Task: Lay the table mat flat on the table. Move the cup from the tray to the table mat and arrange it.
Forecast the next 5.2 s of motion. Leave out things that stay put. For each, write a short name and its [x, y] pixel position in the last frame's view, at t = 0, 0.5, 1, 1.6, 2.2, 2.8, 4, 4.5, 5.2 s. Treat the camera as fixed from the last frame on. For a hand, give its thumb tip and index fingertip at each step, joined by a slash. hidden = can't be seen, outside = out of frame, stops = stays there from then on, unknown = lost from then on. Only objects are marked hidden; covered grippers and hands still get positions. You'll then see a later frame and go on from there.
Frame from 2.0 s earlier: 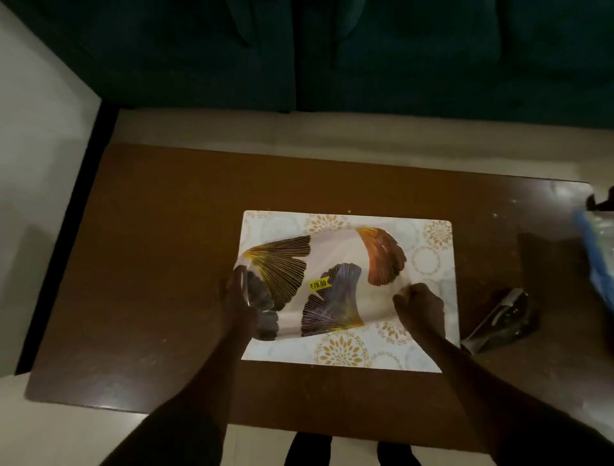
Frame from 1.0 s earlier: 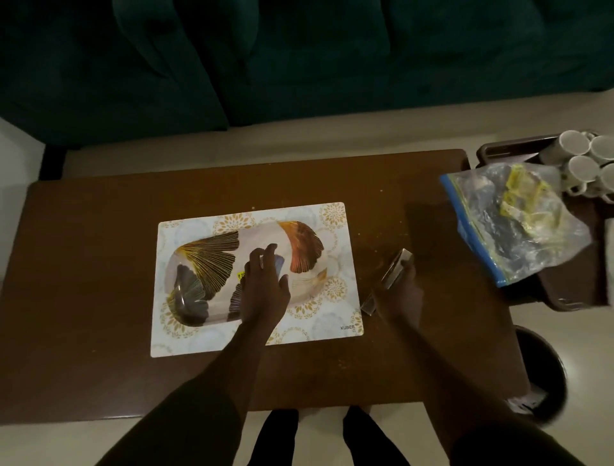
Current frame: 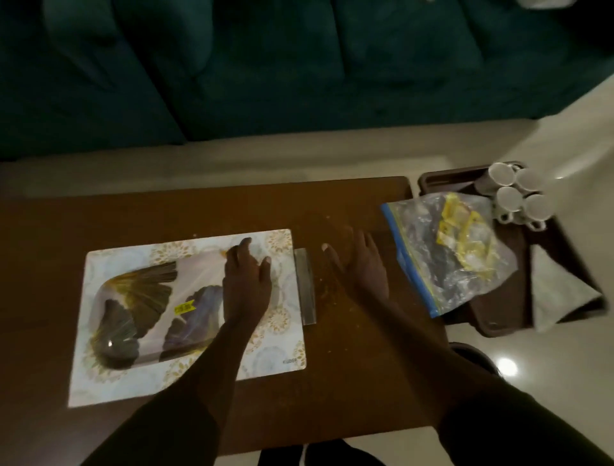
small white cup: [508, 202] [508, 202] [508, 202] [513, 204] [453, 169] [219, 222] [155, 297] [163, 281] [164, 278]
small white cup: [536, 208] [536, 208] [536, 208] [535, 214] [492, 162] [262, 199] [191, 279] stops
left hand: [265, 259]/[248, 239] [368, 214]/[362, 191] [521, 204]/[512, 173] [525, 211]/[512, 186] [472, 177]/[450, 152] [238, 227]/[208, 205] [169, 310]/[142, 280] [173, 291]/[152, 267] [173, 288]/[152, 261]
right hand: [326, 244]/[345, 226] [460, 218]/[468, 208] [546, 219]/[566, 204] [529, 220]/[544, 204] [479, 176]/[501, 150] [250, 218]/[263, 180] [194, 296]/[174, 261] [191, 291]/[189, 255] [184, 286]/[192, 257]

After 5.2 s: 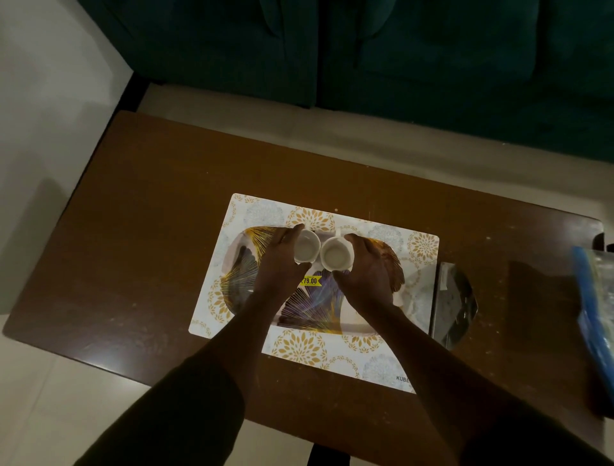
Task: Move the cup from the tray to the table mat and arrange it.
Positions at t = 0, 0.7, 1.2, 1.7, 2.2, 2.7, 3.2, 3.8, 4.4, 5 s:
small white cup: outside outside outside outside outside outside [588, 226] [299, 307] [299, 298] [294, 301]
small white cup: outside outside outside outside outside outside outside [357, 294] [347, 301] [348, 295]
left hand: [314, 260]/[300, 225] [357, 222]/[336, 182] outside outside outside outside outside/[598, 197] [321, 319]/[291, 287] [318, 304]/[287, 277] [309, 319]/[282, 279]
right hand: [331, 264]/[345, 236] [425, 200]/[449, 176] outside outside outside outside outside [355, 321]/[358, 273] [349, 328]/[347, 286] [348, 324]/[359, 277]

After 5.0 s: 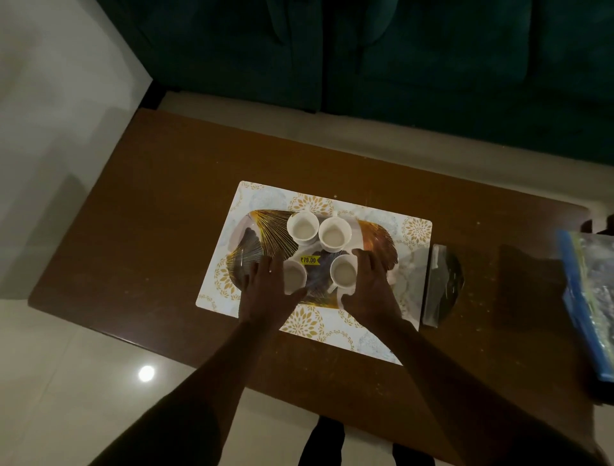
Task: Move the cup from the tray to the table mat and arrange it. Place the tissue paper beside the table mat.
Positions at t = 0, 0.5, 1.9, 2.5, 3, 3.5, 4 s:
small white cup: [294, 276] [300, 269] [298, 252] stops
small white cup: [344, 272] [330, 274] [326, 268] stops
left hand: [307, 290]/[283, 254] [310, 280]/[297, 252] [295, 246]/[279, 227] [571, 256]/[559, 225] outside outside outside
right hand: [343, 296]/[354, 253] [328, 289]/[340, 252] [344, 271]/[359, 239] outside outside outside outside

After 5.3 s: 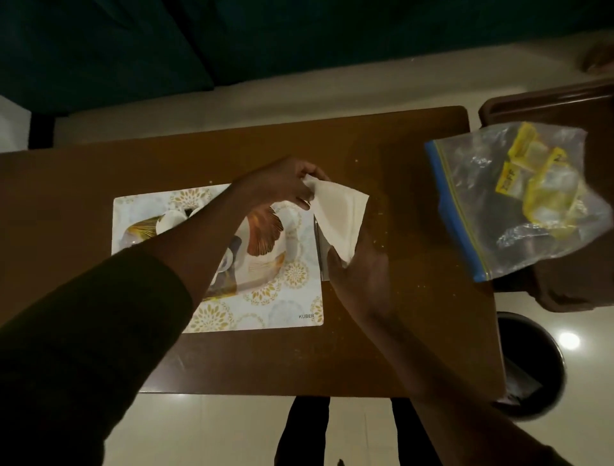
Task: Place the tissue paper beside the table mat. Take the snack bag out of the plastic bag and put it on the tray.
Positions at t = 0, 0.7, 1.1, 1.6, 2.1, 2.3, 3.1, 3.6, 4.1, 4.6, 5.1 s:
folded white tissues: [339, 215] [323, 224] [322, 221] [321, 220] [336, 231] stops
clear zip bag with blue seal: [513, 197] [513, 197] [513, 197] [513, 197] [513, 197] [513, 197] [506, 201] [576, 187] outside [436, 235] [441, 222]
yellow Zoff snack packet: [555, 190] [555, 190] [555, 190] [555, 190] [555, 190] [555, 190] [551, 198] [602, 186] outside [410, 257] [409, 254]
yellow Zoff snack packet: [521, 161] [521, 161] [521, 161] [521, 161] [521, 161] [521, 161] [521, 162] [604, 144] hidden hidden hidden
left hand: [310, 201]/[327, 187] [314, 202]/[325, 205] [308, 200]/[326, 200] [300, 201]/[332, 192] [323, 181]/[349, 172] [367, 167]/[391, 155] [467, 173]/[418, 169] [594, 153]/[587, 145] outside [466, 186]/[465, 187] [457, 214]/[451, 177]
right hand: [327, 244]/[345, 226] [316, 246]/[329, 235] [319, 240]/[329, 227] [321, 244]/[327, 237] [358, 212]/[372, 222] [435, 184]/[439, 193] outside outside outside [476, 199]/[452, 201] [479, 187]/[473, 199]

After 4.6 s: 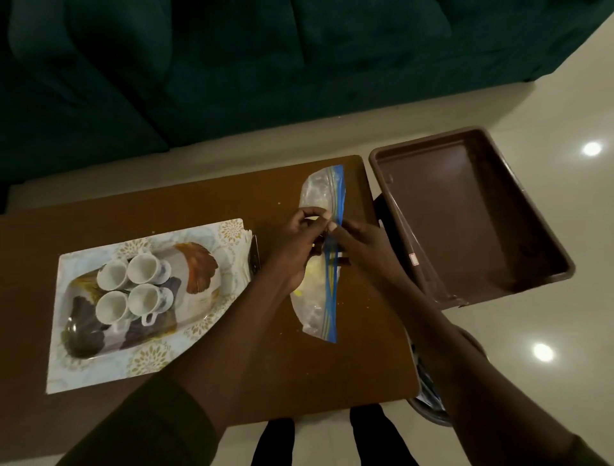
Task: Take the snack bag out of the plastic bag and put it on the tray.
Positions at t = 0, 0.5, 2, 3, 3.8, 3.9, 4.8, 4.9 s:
clear zip bag with blue seal: [320, 255] [320, 244] [357, 240] [331, 217] [357, 217] [359, 217] [353, 234] [349, 231]
yellow Zoff snack packet: [309, 276] [305, 273] [342, 229] [402, 179] [446, 244] [447, 244] [464, 246] [464, 246]
yellow Zoff snack packet: hidden hidden hidden [338, 231] [353, 230] [355, 230] [329, 233] [323, 226]
left hand: [330, 215]/[331, 216] [325, 236]/[321, 210] [317, 235]/[316, 213] [298, 198]/[305, 187] [338, 192]/[347, 187] [343, 194]/[351, 188] [319, 220]/[325, 211] [318, 215]/[319, 212]
right hand: [333, 224]/[323, 227] [329, 215]/[328, 224] [342, 230]/[348, 223] [418, 183]/[407, 169] [453, 235]/[449, 211] [457, 227]/[455, 206] [329, 241]/[339, 241] [330, 238]/[333, 237]

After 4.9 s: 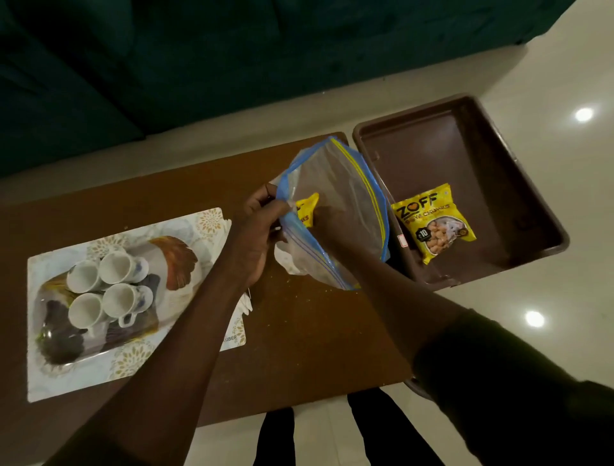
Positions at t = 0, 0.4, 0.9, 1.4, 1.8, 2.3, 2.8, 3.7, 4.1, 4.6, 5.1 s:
clear zip bag with blue seal: [331, 216] [331, 207] [331, 199] [353, 203] [357, 207] [395, 219] [376, 263] [330, 276] [340, 279] [366, 290] [417, 317]
yellow Zoff snack packet: [305, 211] [356, 199] [438, 178] [486, 208] [487, 211] [495, 211] stops

